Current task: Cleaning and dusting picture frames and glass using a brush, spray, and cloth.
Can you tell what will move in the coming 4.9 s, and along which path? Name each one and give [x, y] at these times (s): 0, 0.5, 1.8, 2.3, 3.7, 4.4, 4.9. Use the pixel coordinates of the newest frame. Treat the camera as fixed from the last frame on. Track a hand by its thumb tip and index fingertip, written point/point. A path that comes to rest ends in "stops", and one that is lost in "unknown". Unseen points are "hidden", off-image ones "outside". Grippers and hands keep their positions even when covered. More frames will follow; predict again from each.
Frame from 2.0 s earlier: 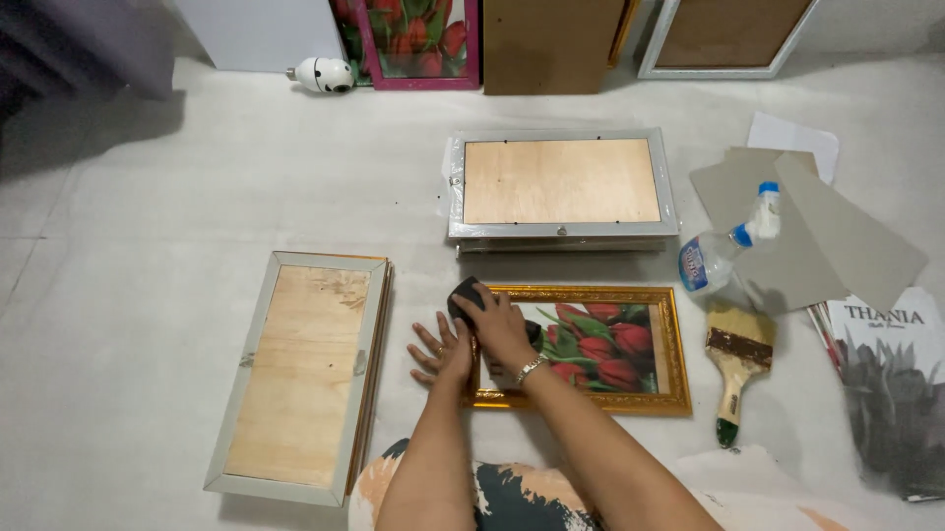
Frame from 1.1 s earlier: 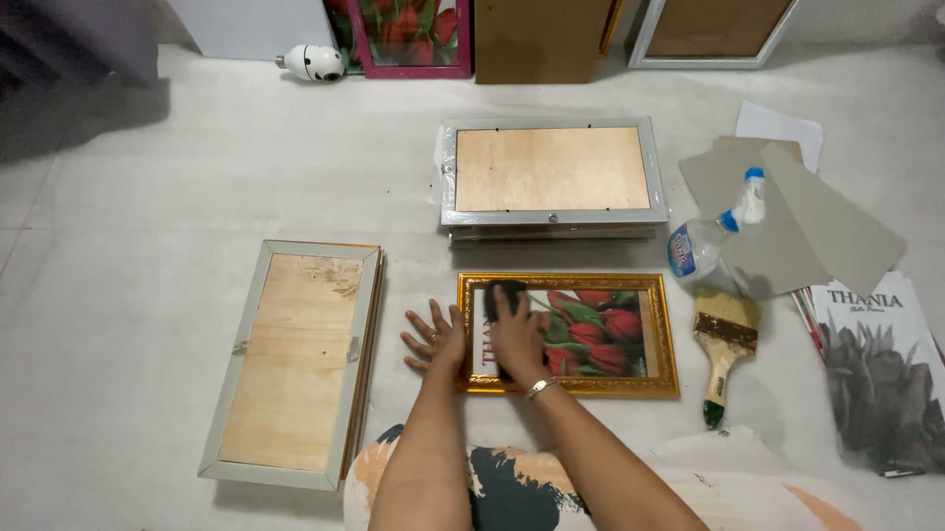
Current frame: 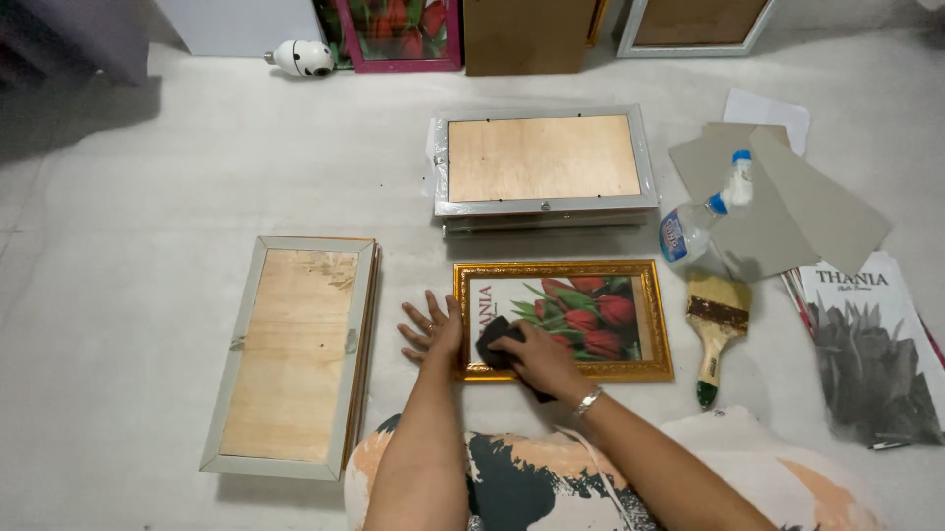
black cloth: [501, 345] [621, 338] [579, 274] [539, 274] [463, 261] [635, 271] [470, 308]
right hand: [518, 363]/[497, 345] [625, 357]/[612, 335] [580, 298]/[568, 273] [549, 295]/[532, 274] [470, 293]/[455, 268] [618, 292]/[628, 262] [483, 340]/[464, 307]

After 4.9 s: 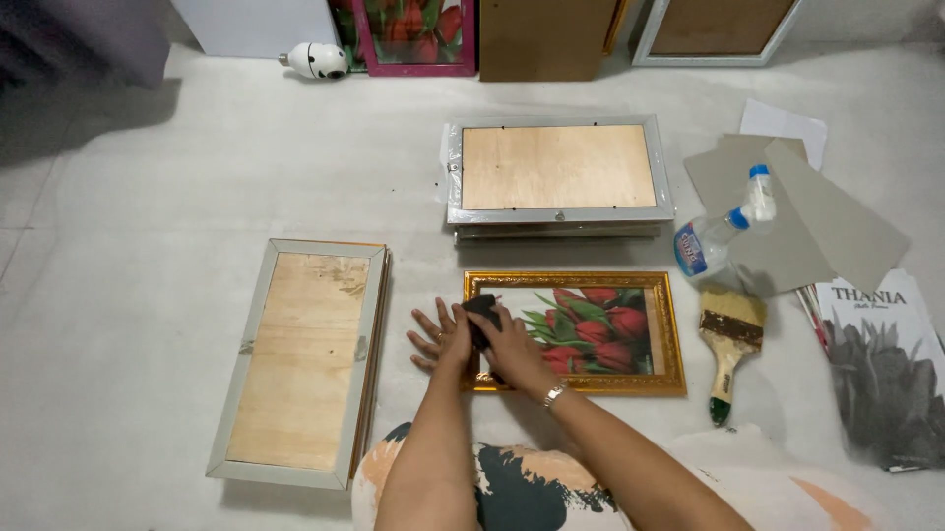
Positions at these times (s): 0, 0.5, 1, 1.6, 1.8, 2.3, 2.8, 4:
gold picture frame with red tulip print: [573, 332] [573, 332] [573, 332] [572, 325] [568, 320] [564, 337] [562, 329] [581, 304]
black cloth: [481, 317] [605, 314] [539, 349] [674, 354] [677, 383] [748, 366] [764, 384] [764, 384]
left hand: [457, 303]/[436, 302] [458, 302]/[435, 303] [455, 305]/[434, 303] [485, 351]/[462, 336] [494, 369]/[465, 359] [479, 366]/[462, 358] [471, 349]/[452, 335] [457, 319]/[453, 299]
right hand: [493, 349]/[475, 315] [592, 343]/[595, 304] [557, 378]/[532, 345] [669, 359]/[675, 330] [671, 363]/[674, 345] [754, 362]/[757, 333] [652, 341]/[672, 319] [708, 313]/[704, 295]

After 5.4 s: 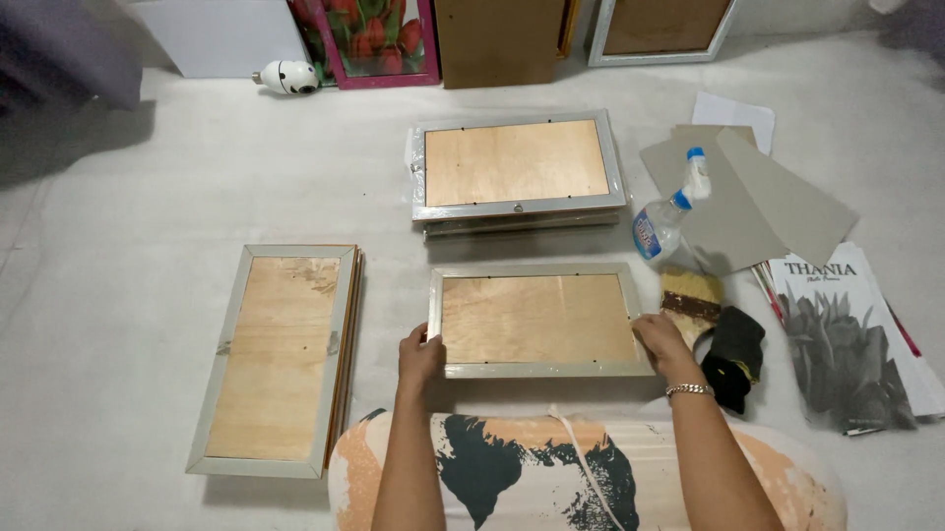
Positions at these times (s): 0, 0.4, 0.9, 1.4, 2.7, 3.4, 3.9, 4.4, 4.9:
left hand: [443, 337]/[432, 324] [439, 347]/[427, 327] [446, 346]/[427, 327] [441, 347]/[427, 343] [434, 345]/[430, 342] [434, 352]/[433, 345] [442, 337]/[440, 333] [431, 330]/[426, 325] [435, 337]/[421, 330]
right hand: [628, 321]/[634, 317] [627, 323]/[635, 316] [624, 323]/[637, 314] [623, 327]/[640, 324] [629, 327]/[634, 323] [634, 326]/[641, 320] [626, 319]/[627, 314] [692, 283]/[695, 281] [684, 353]/[694, 367]

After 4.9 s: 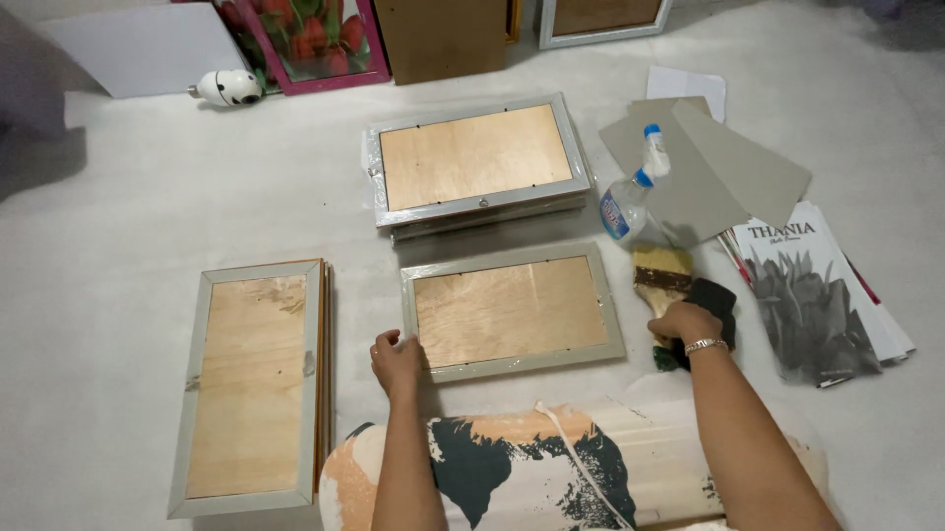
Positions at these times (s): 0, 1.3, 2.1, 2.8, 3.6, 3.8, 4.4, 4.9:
wide paintbrush with green-tipped handle: [663, 292] [628, 313] [602, 291] [608, 324] [435, 346] [435, 318] [429, 299] [410, 296]
left hand: [413, 341]/[398, 336] [419, 353]/[402, 327] [419, 346]/[405, 329] [417, 342]/[407, 334] [369, 330]/[409, 332] stops
right hand: [660, 328]/[672, 342] [620, 317]/[617, 298] [593, 284]/[614, 295] [603, 341]/[607, 321] [430, 363]/[434, 348] [427, 328]/[445, 332] [416, 305]/[439, 308] [429, 299]/[406, 286]

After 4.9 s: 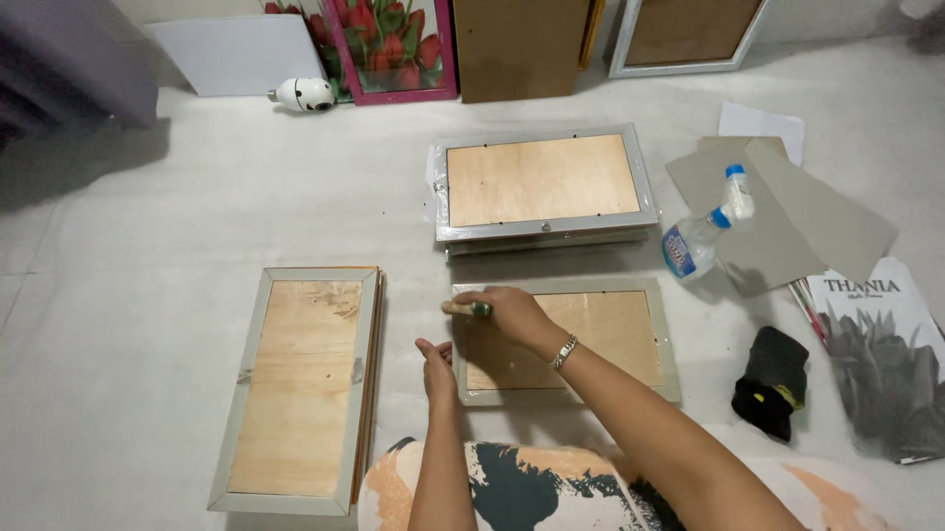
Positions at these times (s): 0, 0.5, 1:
wide paintbrush with green-tipped handle: [467, 308] [595, 301] [648, 362]
right hand: [485, 313]/[464, 298] [607, 311]/[593, 290] [643, 368]/[637, 350]

